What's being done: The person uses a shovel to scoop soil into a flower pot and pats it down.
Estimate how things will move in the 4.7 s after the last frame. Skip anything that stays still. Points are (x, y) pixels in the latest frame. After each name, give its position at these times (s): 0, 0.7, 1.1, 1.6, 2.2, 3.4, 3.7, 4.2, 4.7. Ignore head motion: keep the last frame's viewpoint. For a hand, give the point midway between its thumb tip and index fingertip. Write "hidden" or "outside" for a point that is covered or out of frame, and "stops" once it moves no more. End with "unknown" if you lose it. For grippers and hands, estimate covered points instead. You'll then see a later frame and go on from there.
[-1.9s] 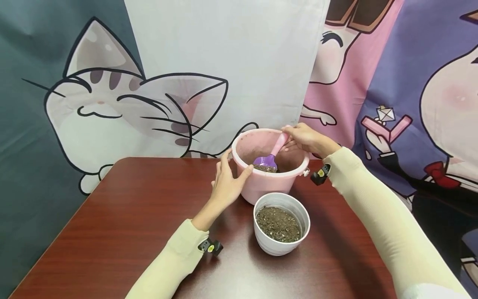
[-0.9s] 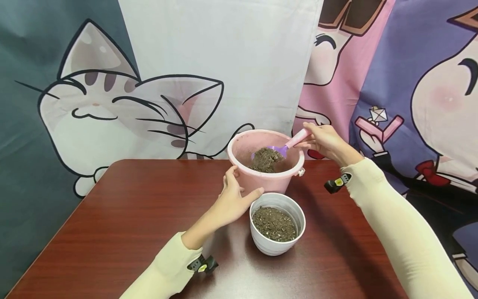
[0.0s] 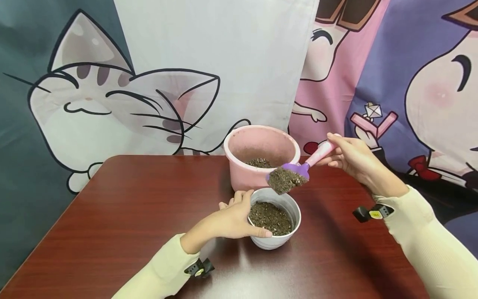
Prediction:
purple shovel with pink handle: (306, 166) (301, 188) (301, 186) (300, 182) (301, 180) (282, 127) (274, 134) (256, 144) (254, 145)
left hand: (263, 212) (263, 211) (263, 211) (263, 212) (257, 202) (231, 156) stops
right hand: (323, 142) (321, 162) (319, 158) (317, 158) (318, 157) (302, 106) (287, 114) (258, 126) (256, 131)

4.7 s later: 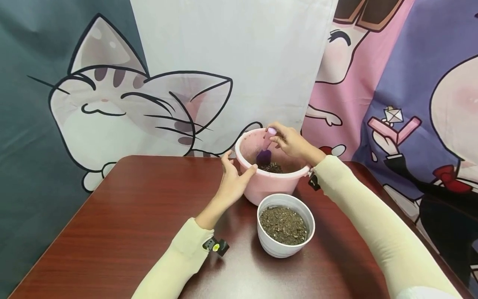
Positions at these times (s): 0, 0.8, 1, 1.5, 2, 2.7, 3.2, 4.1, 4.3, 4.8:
purple shovel with pink handle: (266, 149) (275, 156) (275, 157) (276, 158) (277, 162) (275, 163) (274, 164) (273, 154) (280, 151) (293, 149)
right hand: (268, 134) (273, 135) (273, 136) (274, 137) (272, 137) (274, 146) (268, 147) (281, 134) (291, 132) (312, 132)

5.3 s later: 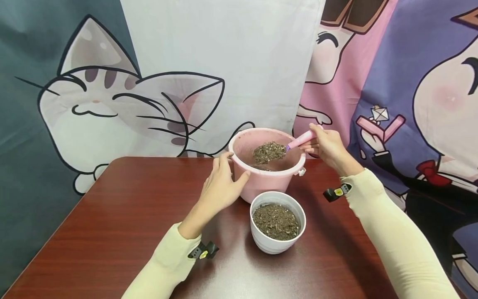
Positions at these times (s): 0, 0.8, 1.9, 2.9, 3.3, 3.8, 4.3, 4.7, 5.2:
purple shovel with pink handle: (288, 147) (304, 161) (293, 197) (310, 195) (308, 200) (313, 190) (317, 183) (312, 195) (299, 218)
left hand: (240, 162) (248, 180) (265, 212) (267, 214) stops
right hand: (305, 131) (322, 139) (311, 177) (331, 175) (327, 183) (340, 185) (348, 166) (340, 179) (325, 213)

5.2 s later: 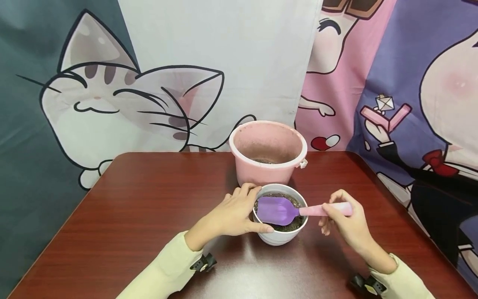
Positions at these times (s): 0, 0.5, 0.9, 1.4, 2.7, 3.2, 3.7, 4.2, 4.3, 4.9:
purple shovel with pink handle: (300, 212) (298, 215) (297, 215) (299, 215) (299, 217) (303, 215) (298, 218) (305, 217) (308, 217) (322, 192)
left hand: (269, 209) (269, 209) (271, 210) (275, 213) (272, 211) (276, 216) (271, 206) (274, 209) (276, 209) (263, 194)
right hand: (326, 206) (317, 219) (316, 222) (316, 223) (315, 227) (318, 222) (313, 226) (320, 224) (322, 224) (334, 185)

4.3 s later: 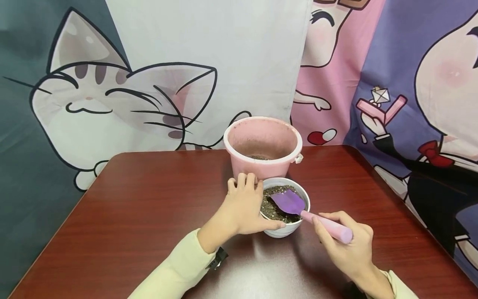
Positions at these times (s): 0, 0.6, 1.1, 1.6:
purple shovel with pink handle: (302, 213) (317, 187) (324, 163) (290, 127)
left hand: (271, 206) (258, 191) (256, 195) (255, 197)
right hand: (317, 219) (328, 180) (340, 138) (295, 107)

